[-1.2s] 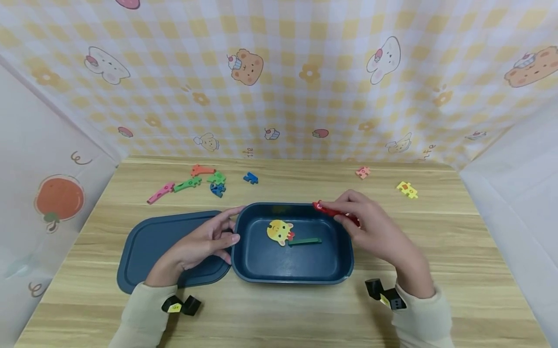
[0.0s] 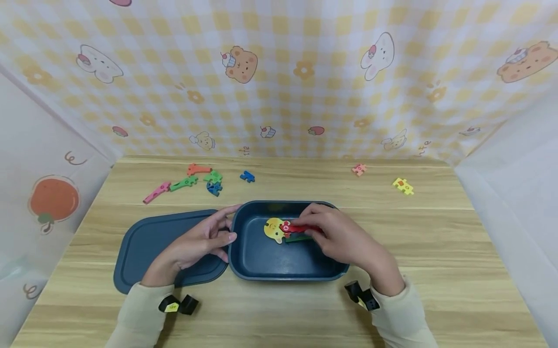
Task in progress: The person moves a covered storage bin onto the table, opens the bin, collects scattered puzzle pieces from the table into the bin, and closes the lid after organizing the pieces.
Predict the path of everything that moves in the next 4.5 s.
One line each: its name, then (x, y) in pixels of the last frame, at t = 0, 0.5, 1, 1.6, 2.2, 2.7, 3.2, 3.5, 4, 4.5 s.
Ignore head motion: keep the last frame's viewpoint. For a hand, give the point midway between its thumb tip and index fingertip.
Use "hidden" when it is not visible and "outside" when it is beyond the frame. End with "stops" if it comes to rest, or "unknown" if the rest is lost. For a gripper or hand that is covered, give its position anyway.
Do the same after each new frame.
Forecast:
long red puzzle piece: (297, 229) (277, 235) stops
right hand: (296, 229) (300, 222) (314, 207) (337, 190) (372, 181) (393, 179) (392, 187) (391, 187) (394, 188) (394, 190)

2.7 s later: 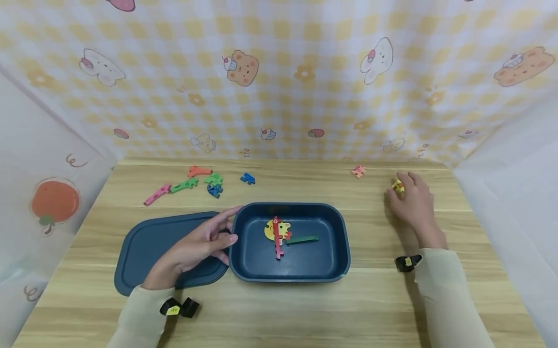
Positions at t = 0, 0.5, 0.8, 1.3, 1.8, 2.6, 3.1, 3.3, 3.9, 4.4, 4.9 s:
yellow puzzle piece with orange spots: (398, 186) (397, 190) (395, 190) (397, 191) (397, 193) (386, 193) (376, 193) (371, 195) (341, 210) (317, 221) (307, 231)
right hand: (392, 181) (391, 188) (390, 189) (393, 190) (393, 192) (381, 191) (367, 192) (361, 194) (335, 212) (313, 232) (302, 242)

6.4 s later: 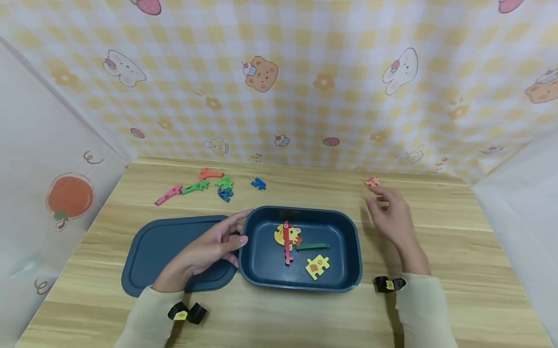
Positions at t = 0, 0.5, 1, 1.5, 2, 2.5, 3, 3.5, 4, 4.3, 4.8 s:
small peach puzzle piece: (372, 182) (372, 182) (370, 183) (372, 184) (373, 188) (381, 192) (386, 202) (388, 201) (387, 207) (383, 208) (366, 217)
right hand: (367, 195) (370, 184) (366, 181) (367, 184) (368, 192) (375, 189) (380, 197) (379, 195) (379, 203) (378, 205) (362, 217)

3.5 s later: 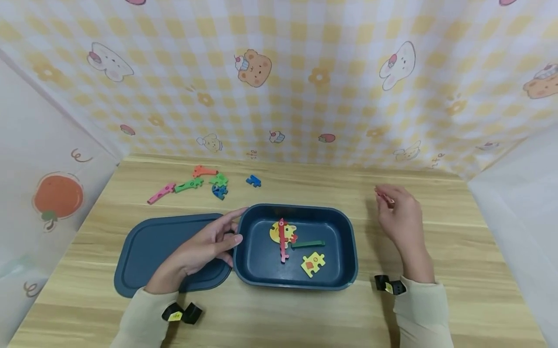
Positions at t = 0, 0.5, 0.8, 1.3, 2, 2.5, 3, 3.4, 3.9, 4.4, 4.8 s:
small peach puzzle piece: (385, 198) (383, 205) (379, 205) (362, 215) (334, 233) (313, 239) (312, 231) stops
left hand: (241, 224) (241, 223) (241, 223) (241, 223) (241, 222) (240, 223) (241, 223) (242, 223) (243, 223) (240, 219) (235, 201)
right hand: (376, 193) (375, 200) (374, 203) (357, 216) (328, 236) (315, 237) (350, 212) (349, 229) (350, 237) stops

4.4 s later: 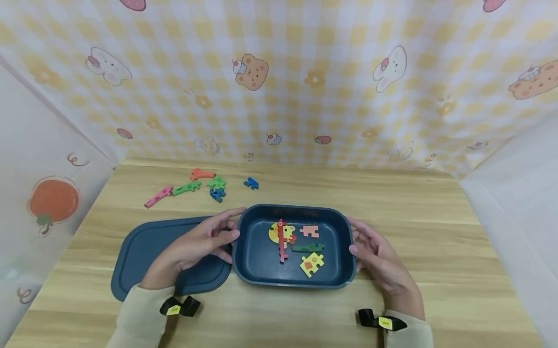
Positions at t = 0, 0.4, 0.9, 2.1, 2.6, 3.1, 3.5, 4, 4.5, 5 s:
small bright blue puzzle piece: (251, 183) (251, 183) (251, 183) (252, 185) (250, 181) (245, 185) (238, 191) (245, 201) (264, 218) (274, 228)
left hand: (238, 220) (233, 202) (246, 181) (250, 185) (251, 181) (245, 183) (237, 190) (243, 203) (262, 219) (275, 229)

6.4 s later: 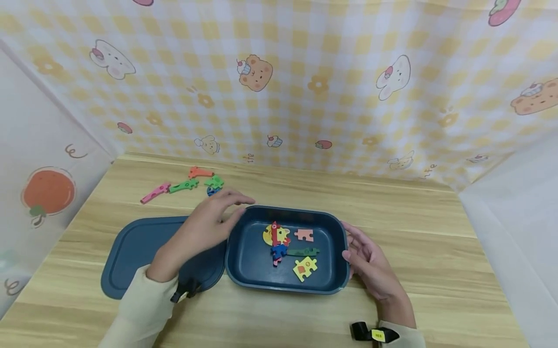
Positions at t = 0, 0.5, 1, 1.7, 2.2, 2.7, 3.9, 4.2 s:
dark blue patterned puzzle piece: (212, 191) (212, 191) (215, 196) (214, 198) (215, 196) (214, 199) (243, 213) (256, 221)
left hand: (246, 208) (222, 198) (213, 196) (215, 199) (215, 198) (214, 199) (242, 215) (252, 223)

